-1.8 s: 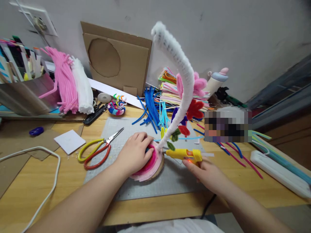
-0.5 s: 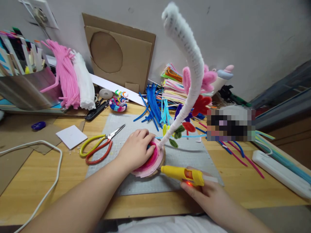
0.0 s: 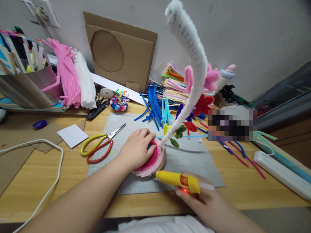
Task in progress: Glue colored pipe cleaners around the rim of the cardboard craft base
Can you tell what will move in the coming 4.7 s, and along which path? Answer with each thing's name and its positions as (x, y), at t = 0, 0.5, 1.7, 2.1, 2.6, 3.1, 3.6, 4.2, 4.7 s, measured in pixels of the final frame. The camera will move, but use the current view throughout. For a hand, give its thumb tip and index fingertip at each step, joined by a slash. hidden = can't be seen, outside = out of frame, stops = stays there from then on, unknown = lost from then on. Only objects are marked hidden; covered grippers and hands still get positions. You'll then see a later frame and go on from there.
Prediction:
yellow hot glue gun: (181, 181) (174, 193) (179, 186) (183, 183) (187, 177) (189, 169) (187, 160) (211, 149) (212, 150)
light blue pipe cleaner: (194, 136) (194, 136) (194, 136) (194, 136) (194, 136) (194, 136) (194, 136) (194, 136) (183, 135)
right hand: (177, 188)/(178, 193) (171, 203)/(174, 204) (175, 192)/(182, 199) (180, 190)/(187, 197) (184, 183)/(189, 189) (186, 175)/(186, 179) (184, 168)/(185, 169) (210, 148)/(208, 159) (185, 140)/(180, 133)

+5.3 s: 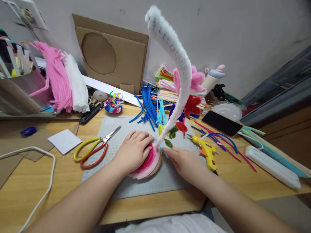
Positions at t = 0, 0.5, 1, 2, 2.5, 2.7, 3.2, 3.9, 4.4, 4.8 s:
round craft base with white flower stem: (144, 159) (144, 158) (144, 158) (144, 158) (143, 158) (143, 158) (144, 158) (142, 157) (139, 155) (139, 155)
light blue pipe cleaner: (162, 148) (161, 151) (161, 152) (160, 165) (160, 165) (162, 166) (167, 174) (166, 179) (162, 169) (157, 172)
left hand: (151, 147)/(155, 140) (150, 147)/(156, 143) (149, 147)/(155, 144) (150, 147)/(156, 144) (150, 147)/(156, 144) (150, 147)/(155, 144) (150, 147)/(156, 144) (147, 147)/(153, 141) (165, 187)/(164, 185) (149, 191)/(155, 186)
right hand: (173, 156)/(162, 150) (168, 161)/(162, 158) (168, 164)/(163, 162) (166, 178)/(164, 177) (169, 178)/(163, 176) (169, 171)/(160, 169) (165, 160)/(161, 163) (163, 162)/(159, 164) stops

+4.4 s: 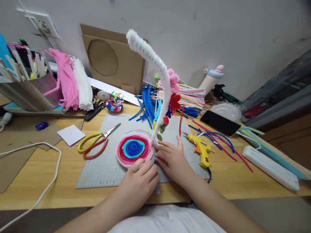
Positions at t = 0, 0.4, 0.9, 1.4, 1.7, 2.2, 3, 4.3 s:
light blue pipe cleaner: (154, 162) (149, 164) (147, 165) (145, 166) (144, 166) (144, 166) (145, 165) (151, 161)
left hand: (156, 178)/(156, 177) (140, 180)/(147, 176) (133, 181)/(141, 174) (130, 180)/(138, 175) (129, 178)/(137, 173) (129, 174)/(136, 173) (134, 166)/(138, 153) (134, 167)/(148, 163)
right hand: (157, 157)/(155, 159) (156, 156)/(154, 158) (154, 156)/(154, 159) (150, 159)/(155, 160) (149, 161)/(155, 160) (149, 161)/(154, 160) (149, 160)/(154, 160) (162, 157)/(153, 150)

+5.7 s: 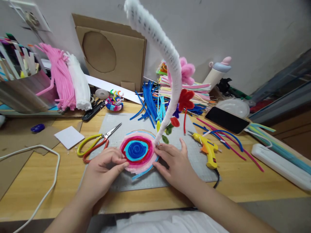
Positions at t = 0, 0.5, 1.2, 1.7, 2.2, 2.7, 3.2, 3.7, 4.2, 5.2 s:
left hand: (127, 162)/(123, 170) (138, 173)/(140, 174) (135, 174)/(146, 172) (136, 173)/(140, 174) (136, 174)/(141, 175) (118, 174)/(121, 179) (130, 179)/(126, 181) (136, 173)/(135, 175) (137, 172)/(144, 167) (136, 172)/(143, 169)
right hand: (154, 162)/(153, 152) (154, 162)/(153, 152) (155, 163)/(153, 152) (154, 163)/(153, 152) (151, 164)/(153, 153) (148, 168)/(153, 153) (148, 168)/(153, 153) (148, 168)/(153, 153) (153, 164)/(154, 151) (170, 175)/(154, 166)

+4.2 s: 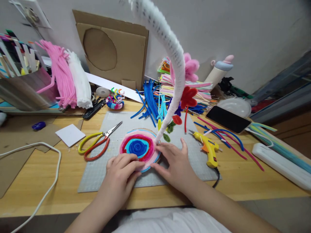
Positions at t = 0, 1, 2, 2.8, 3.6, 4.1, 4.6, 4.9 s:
light blue pipe cleaner: (147, 170) (150, 167) (153, 166) (151, 165) (151, 164) (152, 164) stops
right hand: (153, 162)/(155, 149) (171, 173)/(155, 164) (166, 160)/(159, 145) (150, 141)/(141, 131) (131, 135)/(125, 136) (145, 134)/(138, 132) (159, 158)/(155, 140) (153, 170)/(153, 146)

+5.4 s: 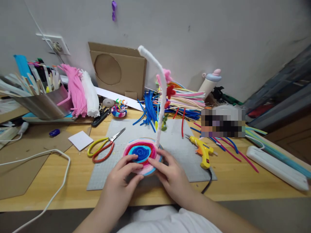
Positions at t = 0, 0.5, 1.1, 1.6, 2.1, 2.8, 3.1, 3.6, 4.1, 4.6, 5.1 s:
round craft base with white flower stem: (142, 155) (147, 168) (157, 155) (156, 153) (147, 164) (144, 165) (146, 162) (158, 161) (162, 162) (169, 158) (166, 156)
scissors with red and yellow handles: (108, 142) (108, 142) (108, 142) (108, 142) (101, 150) (92, 132) (211, 107) (209, 166) (207, 174) (206, 183) (193, 164)
light blue pipe cleaner: (151, 172) (157, 172) (166, 152) (164, 149) (167, 160) (165, 162) (164, 156) (165, 157) (170, 159) (175, 150) (173, 147)
left hand: (139, 172)/(143, 169) (150, 177)/(156, 161) (153, 167)/(165, 158) (153, 165)/(164, 155) (155, 181)/(166, 167) (157, 182)/(167, 170) (156, 172)/(166, 162) (152, 170)/(167, 151) (160, 177)/(176, 156) (171, 165)/(177, 146) (171, 164)/(175, 143)
right hand: (158, 170)/(147, 160) (164, 173)/(153, 161) (189, 150)/(183, 142) (220, 141)/(217, 139) (108, 149)/(107, 150) (90, 138)/(83, 139) (246, 111)/(230, 119) (213, 178)/(222, 176) (208, 183)/(204, 192) (196, 185)/(199, 173) (187, 169)/(193, 164)

